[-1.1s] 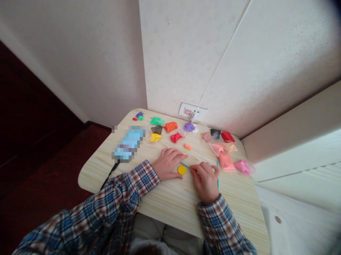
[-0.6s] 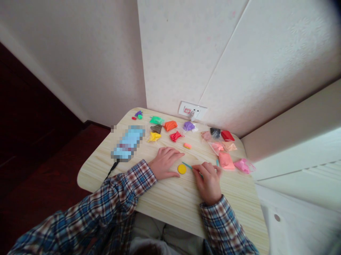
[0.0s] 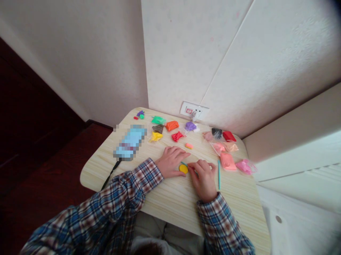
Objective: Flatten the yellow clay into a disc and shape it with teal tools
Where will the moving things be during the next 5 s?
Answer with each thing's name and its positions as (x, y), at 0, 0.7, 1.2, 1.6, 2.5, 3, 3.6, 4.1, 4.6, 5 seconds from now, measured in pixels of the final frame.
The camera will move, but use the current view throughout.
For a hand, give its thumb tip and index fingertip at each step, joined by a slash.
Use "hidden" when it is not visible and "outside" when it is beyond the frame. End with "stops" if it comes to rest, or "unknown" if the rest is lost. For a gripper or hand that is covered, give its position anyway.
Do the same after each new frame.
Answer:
yellow clay disc: (183, 169) (183, 169) (184, 170) (184, 169) (184, 170) (184, 171) (184, 170) (183, 170) (186, 170) (196, 168)
teal plastic clay knife: (188, 166) (190, 167) (189, 167) (188, 166) (189, 168) (192, 168) (190, 168) (199, 164) stops
left hand: (187, 177)/(189, 155) (185, 178)/(188, 155) (187, 178)/(189, 156) (188, 178)/(190, 157) (187, 178)/(191, 156) (187, 178)/(190, 157) (187, 178)/(190, 156) (185, 178)/(188, 161) (189, 166)/(186, 170) (198, 164)/(195, 169)
right hand: (192, 167)/(189, 169) (194, 168)/(191, 169) (194, 168)/(190, 170) (193, 167)/(190, 169) (193, 168)/(190, 170) (194, 168)/(191, 170) (194, 168)/(190, 170) (202, 164)/(200, 164) stops

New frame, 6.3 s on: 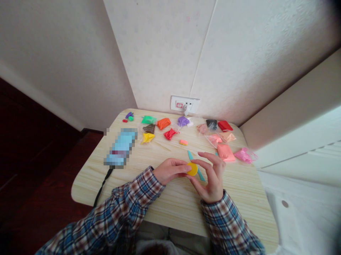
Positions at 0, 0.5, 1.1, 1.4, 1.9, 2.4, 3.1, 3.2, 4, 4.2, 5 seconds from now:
yellow clay disc: (192, 169) (191, 170) (180, 167) (176, 168) (176, 167) (177, 166) (180, 167) stops
teal plastic clay knife: (197, 167) (197, 167) (197, 167) (197, 167) (192, 163) (187, 162) (182, 164) stops
left hand: (193, 169)/(193, 170) (191, 166)/(190, 169) (181, 167)/(183, 160) (178, 174)/(176, 157) (178, 175)/(175, 148) (178, 174)/(176, 147) (181, 175)/(178, 145) (182, 175)/(179, 145) (184, 177)/(181, 147) (185, 177)/(182, 147) (185, 177)/(184, 148)
right hand: (189, 173)/(193, 162) (189, 174)/(192, 163) (192, 166)/(195, 157) (197, 161)/(199, 156) (195, 162)/(198, 163) (190, 162)/(189, 163) (189, 161)/(186, 164) stops

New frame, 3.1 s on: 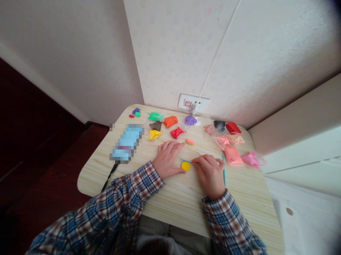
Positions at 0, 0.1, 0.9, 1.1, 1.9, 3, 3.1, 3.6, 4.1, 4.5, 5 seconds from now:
left hand: (186, 174)/(185, 144) (187, 174)/(186, 144) (189, 176)/(188, 146) (190, 176)/(189, 146) (190, 177)/(190, 147) stops

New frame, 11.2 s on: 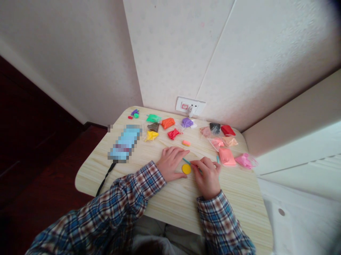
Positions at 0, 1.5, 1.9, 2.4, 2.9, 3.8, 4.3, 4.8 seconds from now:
yellow clay disc: (186, 169) (186, 169) (186, 168) (181, 157) (177, 165) stops
teal plastic clay knife: (190, 164) (192, 164) (200, 159) (197, 160) (197, 161) (188, 160) (184, 163) (186, 165)
left hand: (190, 179)/(190, 152) (191, 179)/(192, 151) (188, 175)/(189, 159) (179, 151)/(181, 155) (179, 168)/(179, 161) (169, 171)/(174, 158) stops
right hand: (193, 163)/(189, 164) (195, 164)/(191, 164) (202, 160)/(201, 157) (200, 162)/(198, 160) (200, 162)/(197, 160) (192, 161)/(188, 159) (186, 159)/(180, 160) (187, 166)/(186, 165)

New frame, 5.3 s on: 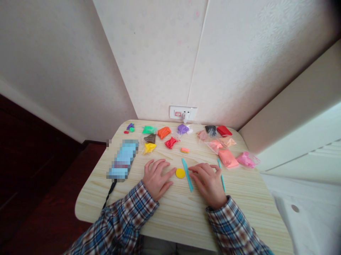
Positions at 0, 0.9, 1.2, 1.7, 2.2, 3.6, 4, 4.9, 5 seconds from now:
right hand: (192, 172)/(188, 171) (194, 172)/(196, 174) (194, 170)/(196, 175) (193, 172)/(192, 175) (192, 173)/(191, 175) (191, 175)/(188, 176) (193, 175)/(189, 174) (192, 177)/(189, 176) (192, 177)/(189, 177)

